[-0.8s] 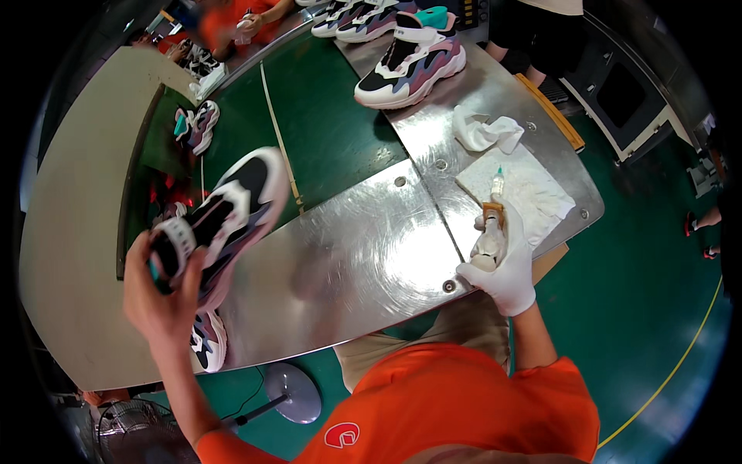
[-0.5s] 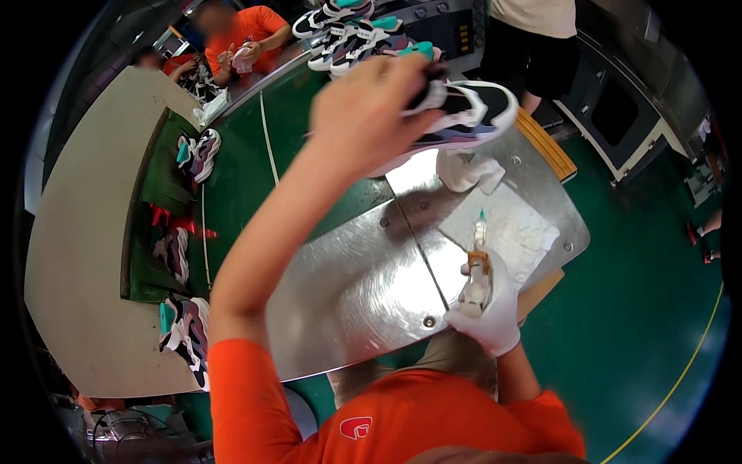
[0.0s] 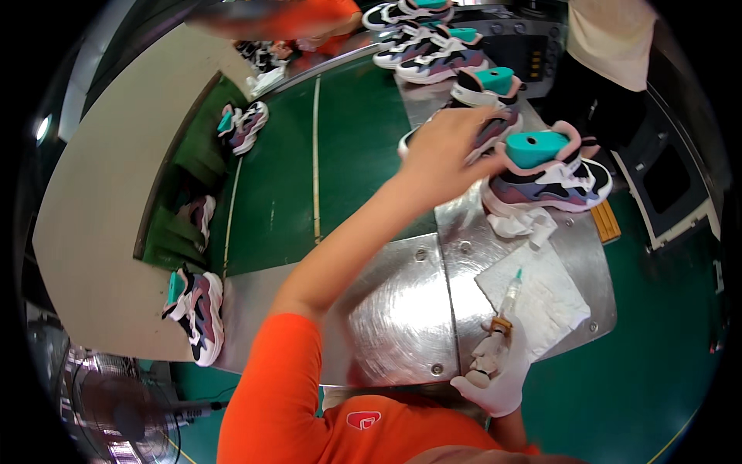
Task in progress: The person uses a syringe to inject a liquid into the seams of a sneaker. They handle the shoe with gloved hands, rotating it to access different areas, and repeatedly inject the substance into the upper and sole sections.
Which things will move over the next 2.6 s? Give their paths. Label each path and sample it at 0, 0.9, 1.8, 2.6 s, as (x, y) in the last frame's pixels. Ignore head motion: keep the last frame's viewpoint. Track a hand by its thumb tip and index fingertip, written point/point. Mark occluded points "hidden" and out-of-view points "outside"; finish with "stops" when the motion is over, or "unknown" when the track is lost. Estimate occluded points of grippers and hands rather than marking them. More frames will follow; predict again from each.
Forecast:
black, white and purple sneaker: (470, 110) (330, 270) (345, 355) (329, 354)
syringe with green tip: (501, 322) (498, 322) (516, 333) (324, 334)
left hand: (492, 161)/(478, 106) (294, 290)/(314, 301) (310, 350)/(317, 323) (311, 402)/(320, 381)
right hand: (450, 379)/(498, 322) (456, 359)/(506, 305) (489, 388)/(525, 319) (330, 332)/(336, 327)

